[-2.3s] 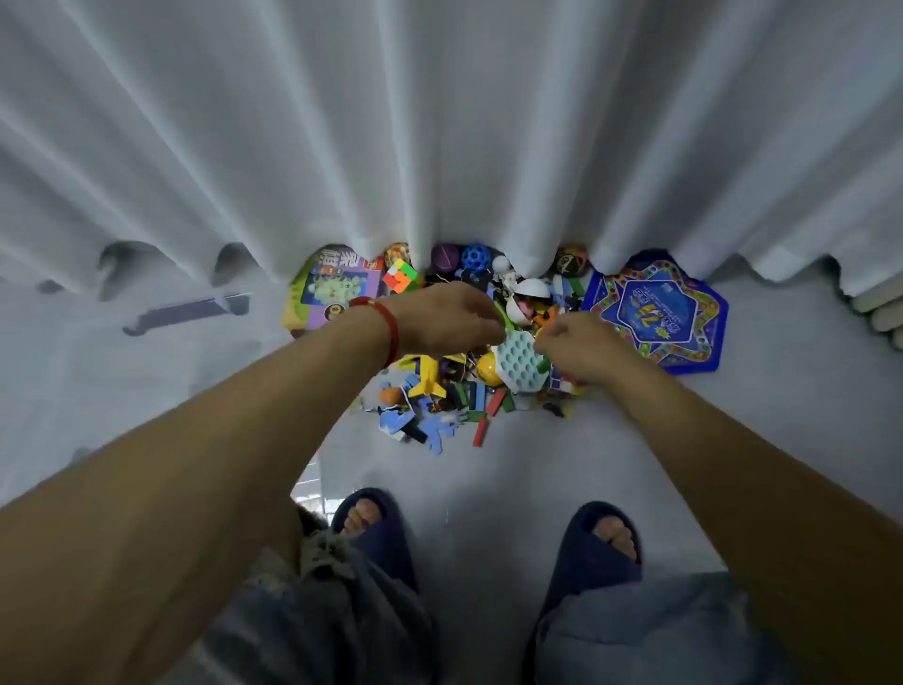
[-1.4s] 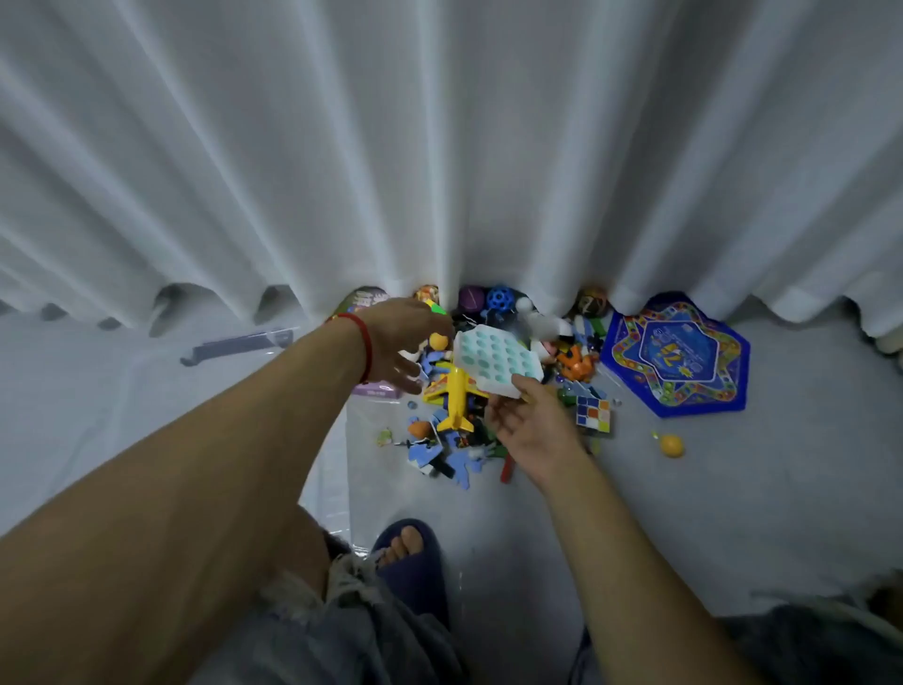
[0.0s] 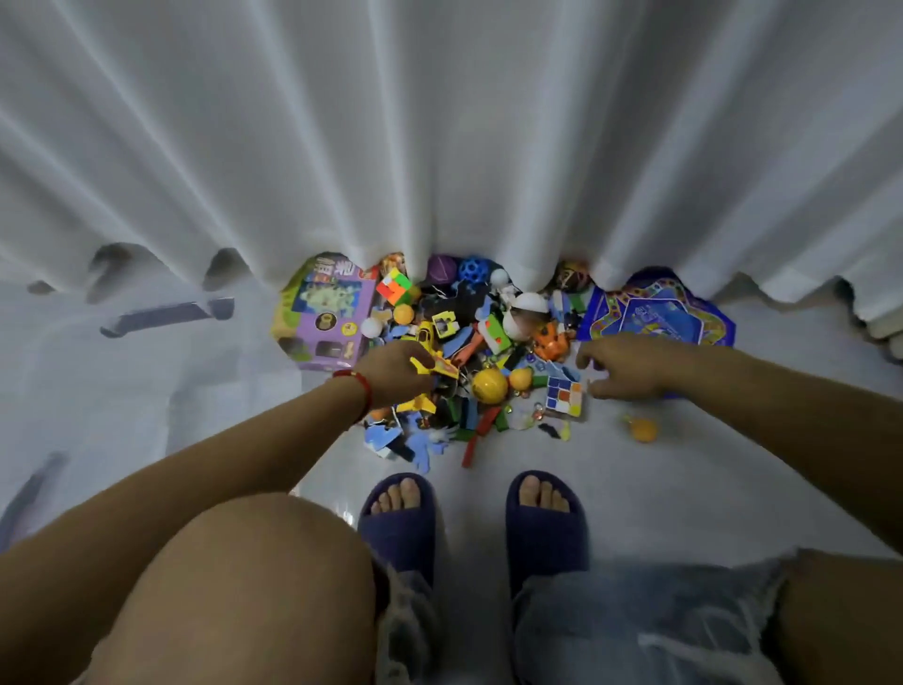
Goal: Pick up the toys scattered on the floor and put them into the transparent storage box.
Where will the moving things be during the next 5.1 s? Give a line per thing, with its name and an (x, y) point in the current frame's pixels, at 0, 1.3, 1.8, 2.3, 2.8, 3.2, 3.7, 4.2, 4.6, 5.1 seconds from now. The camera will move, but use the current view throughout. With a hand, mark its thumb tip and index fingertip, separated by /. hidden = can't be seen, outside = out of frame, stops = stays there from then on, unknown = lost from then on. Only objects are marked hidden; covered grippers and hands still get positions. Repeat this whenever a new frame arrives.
large yellow ball: (490, 386) (490, 386) (481, 388) (314, 388) (134, 446) (171, 574) stops
yellow and white toy airplane: (423, 360) (423, 360) (423, 360) (422, 353) (425, 360) (363, 360) (236, 447) stops
orange ping-pong ball: (643, 429) (643, 429) (643, 429) (643, 429) (643, 429) (643, 429) (643, 429) (631, 426) (622, 423) (611, 420)
bunch of small toys and puzzle pieces: (381, 431) (381, 431) (381, 431) (381, 431) (381, 431) (381, 431) (381, 431) (384, 422) (387, 414) (405, 408)
left hand: (432, 381)/(432, 367) (178, 443)/(132, 424) (440, 391)/(436, 381) (344, 362)/(329, 356) (222, 387)/(213, 367) (324, 358)/(317, 346) (127, 428)/(144, 428) (422, 417)/(425, 397) (409, 456)/(395, 404) (414, 422)/(413, 392)
right hand: (588, 388)/(582, 363) (470, 393)/(458, 379) (488, 400)/(476, 369) (416, 378)/(408, 368) (414, 401)/(399, 386) (376, 398)/(330, 366) (437, 359)/(416, 363) (590, 420)/(585, 411) (615, 435)/(630, 406) (589, 403)/(588, 399)

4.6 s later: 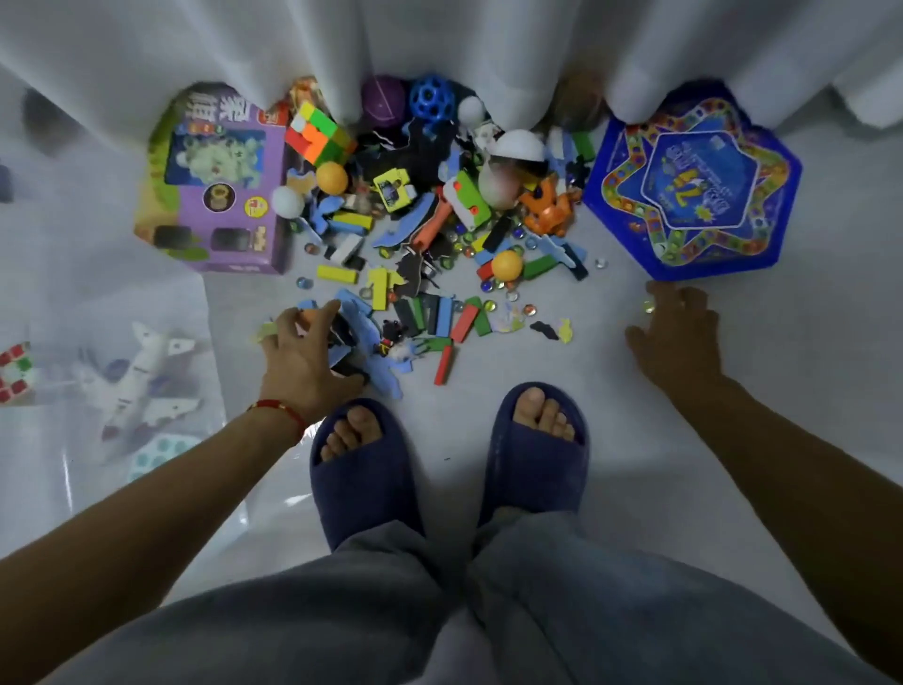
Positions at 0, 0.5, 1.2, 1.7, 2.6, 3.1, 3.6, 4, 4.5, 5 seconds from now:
orange ping-pong ball: (638, 314) (624, 310) (437, 249) outside (34, 483) stops
bunch of small toys and puzzle pieces: (327, 328) (350, 317) (68, 272) outside hidden hidden hidden hidden outside hidden
bunch of green, black and white blocks: hidden hidden hidden hidden (337, 337) (330, 324) (341, 329) (369, 318) (135, 368) outside
bunch of blue, black and red blocks: (449, 318) (449, 318) (449, 318) hidden hidden (431, 311) (443, 304) (469, 293) (309, 293) outside
left hand: (364, 380)/(336, 313) (366, 335)/(358, 294) (42, 243)/(92, 232) outside (380, 368)/(347, 321) (349, 328)/(331, 304) (343, 325)/(338, 317) (370, 319)/(375, 304) (159, 349)/(184, 327) outside
right hand: (631, 331)/(652, 291) (599, 292)/(598, 287) (268, 231)/(276, 262) outside (413, 363)/(432, 285) (429, 331)/(431, 299) (436, 320)/(435, 293) (472, 279)/(465, 268) (292, 261)/(267, 264) outside

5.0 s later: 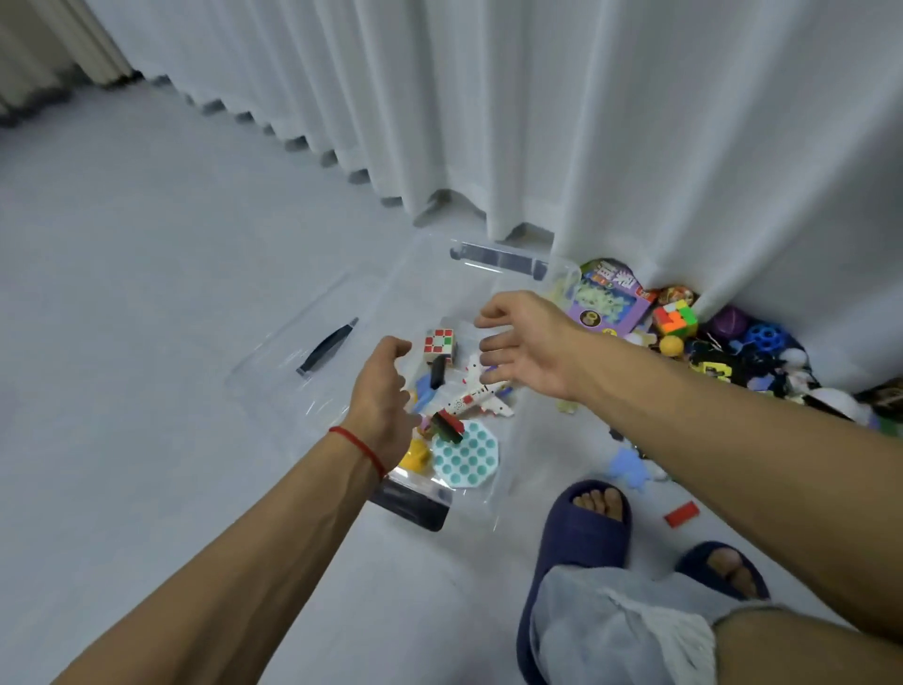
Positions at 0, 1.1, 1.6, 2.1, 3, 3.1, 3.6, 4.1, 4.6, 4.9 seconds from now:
orange ping-pong ball: (780, 474) (780, 474) (780, 474) (780, 474) (780, 474) (780, 474) (780, 474) (780, 474) (779, 456) (778, 444)
bunch of green, black and white blocks: (442, 427) (488, 439) (488, 439) (488, 439) hidden hidden hidden hidden hidden hidden
blue puzzle pieces: (629, 468) (629, 468) (621, 470) (608, 478) (520, 356) (474, 360) (426, 409) stops
bunch of green and red blocks: hidden (673, 496) (668, 498) (667, 508) (673, 387) (598, 354) (437, 384) stops
bunch of flat pieces with orange tool: (714, 404) (714, 404) (714, 404) (714, 404) (714, 404) (714, 404) (714, 404) (714, 404) (732, 408) (731, 403)
blue puzzle piece with black block: (839, 496) (839, 496) (839, 496) (839, 496) hidden hidden hidden hidden (818, 482) (842, 480)
left hand: (412, 342)/(417, 351) (582, 411)/(573, 402) (633, 476)/(627, 452) (638, 475)/(628, 462) (571, 363)/(566, 351) (513, 341)/(513, 341) (585, 330)/(583, 314) (706, 444)/(705, 421) (726, 421)/(719, 393) (730, 401)/(722, 387)
right hand: (480, 318)/(471, 328) (681, 510)/(673, 492) (688, 496)/(709, 476) (709, 511)/(708, 496) (662, 350)/(668, 360) (593, 321)/(602, 324) (705, 304)/(693, 322) (768, 479)/(831, 471) (799, 487)/(815, 475) (833, 484)/(844, 472)

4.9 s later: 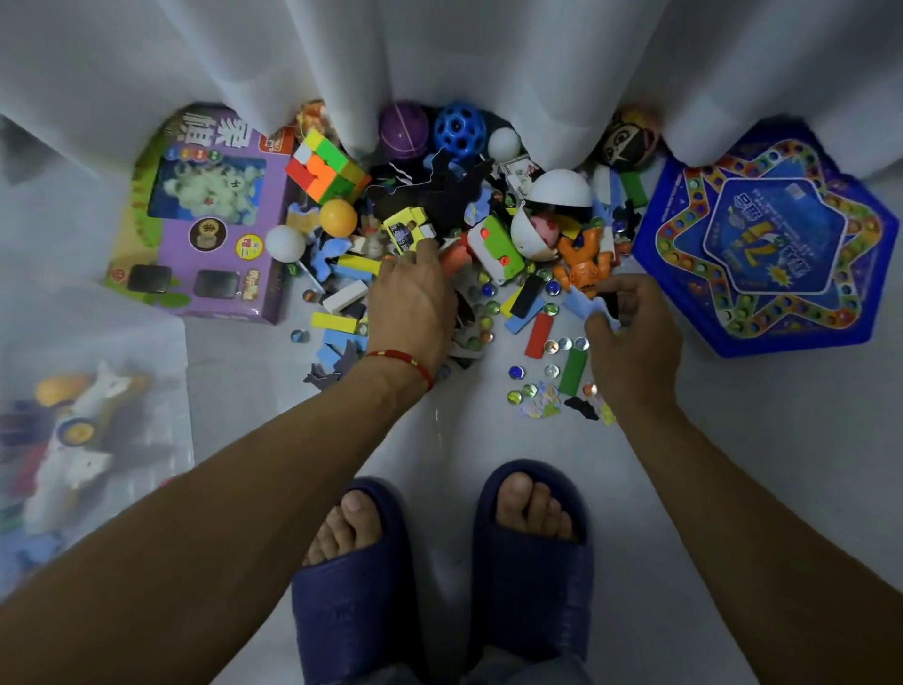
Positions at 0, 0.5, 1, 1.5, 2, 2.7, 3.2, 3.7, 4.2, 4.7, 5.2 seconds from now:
orange ping-pong ball: (511, 307) (487, 288) (194, 335) outside stops
round white doll toy: (550, 212) (550, 212) (550, 212) (550, 212) (541, 217) (227, 318) outside hidden hidden hidden hidden
boxy yellow toy: (408, 229) (408, 229) (408, 229) (408, 229) (359, 248) (230, 298) outside outside stops
bright stickerless puzzle cube: (326, 168) (326, 168) (326, 168) (326, 168) (326, 168) (326, 168) (326, 168) (326, 168) (320, 155) (357, 172) (177, 250)
green and white toy car: (495, 249) (495, 249) (495, 249) (495, 249) (495, 249) (495, 249) (495, 249) (495, 249) (495, 249) (491, 246) (495, 187)
bunch of flat pieces with orange tool: (451, 263) outside outside hidden hidden hidden hidden hidden hidden hidden hidden
blue puzzle piece with black block: (600, 306) (326, 347) outside hidden hidden hidden hidden hidden hidden hidden hidden
left hand: (443, 266)/(429, 247) outside unknown
right hand: (595, 310)/(600, 289) (273, 328)/(272, 341) unknown

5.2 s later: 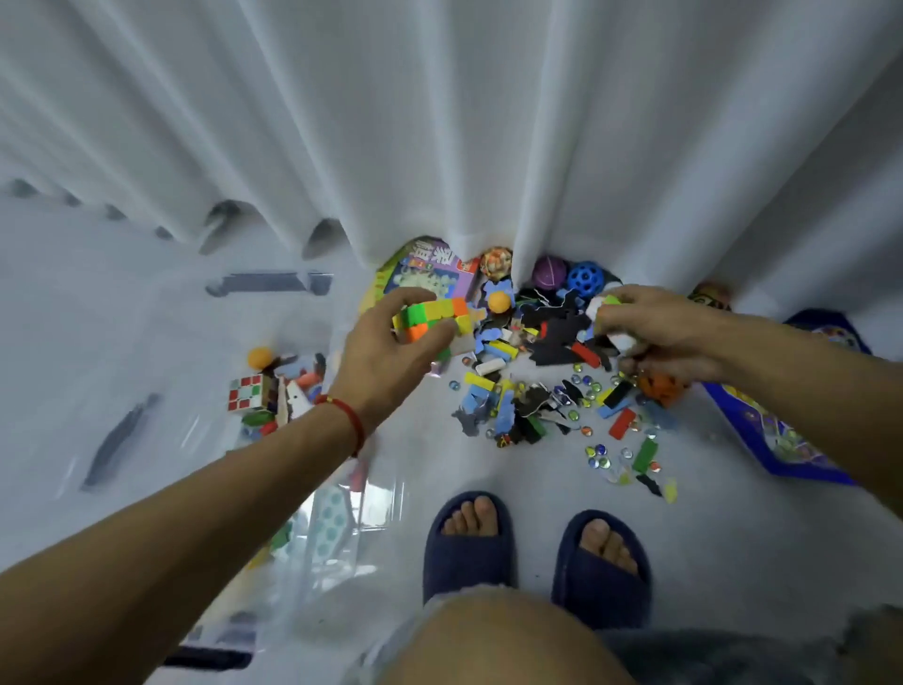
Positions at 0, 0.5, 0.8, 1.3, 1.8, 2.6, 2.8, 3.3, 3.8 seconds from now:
bright stickerless puzzle cube: (430, 319) (223, 452) (265, 426) (265, 426) (265, 426) (265, 426) (265, 426) (265, 426) hidden
green and white toy car: (611, 319) (333, 345) (323, 359) (308, 376) stops
orange toy tiger: (660, 386) (660, 386) (660, 386) (660, 386) (653, 372) (584, 437) (581, 436) (566, 424) (187, 450)
light blue block: (658, 413) (658, 413) (658, 413) (658, 413) (658, 413) (658, 413) (658, 413) (654, 405) (264, 370)
left hand: (452, 318)/(436, 298) (149, 484)/(162, 490) (152, 429)/(156, 437) (505, 425)/(513, 411) (563, 394)/(571, 398) (600, 421)/(599, 419) (594, 421)/(592, 418) (579, 402)/(573, 403) (192, 419)/(217, 427)
right hand: (589, 332)/(589, 311) (195, 374)/(224, 363) (291, 315)/(307, 330) (674, 397)/(673, 400) (644, 381)/(673, 353) (698, 440)/(705, 424) (683, 423)/(688, 407) (656, 425)/(660, 421) (297, 368)/(305, 362)

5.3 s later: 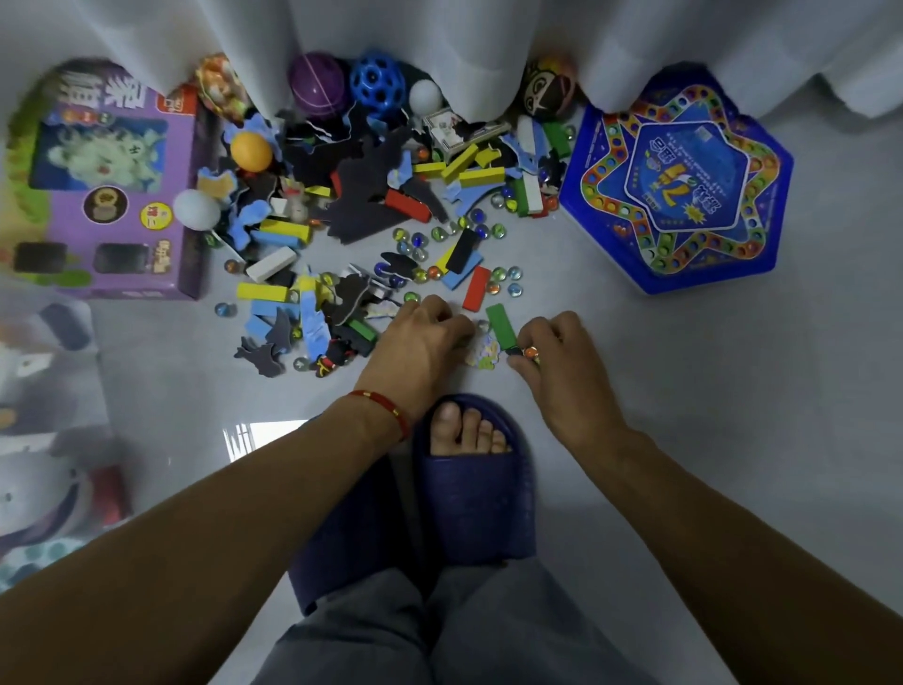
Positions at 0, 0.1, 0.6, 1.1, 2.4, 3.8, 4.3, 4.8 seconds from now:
handful of marbles and small cutouts: (481, 347) (480, 348) (460, 344) (439, 374) (400, 380) hidden hidden hidden
left hand: (460, 343)/(461, 332) (459, 343)/(458, 335) (447, 327)/(458, 322) (435, 327)/(474, 332) (382, 344)/(419, 338) unknown
right hand: (514, 362)/(527, 350) (514, 355)/(529, 345) (518, 354)/(528, 350) (464, 300)/(457, 311) (523, 332)/(522, 309) unknown

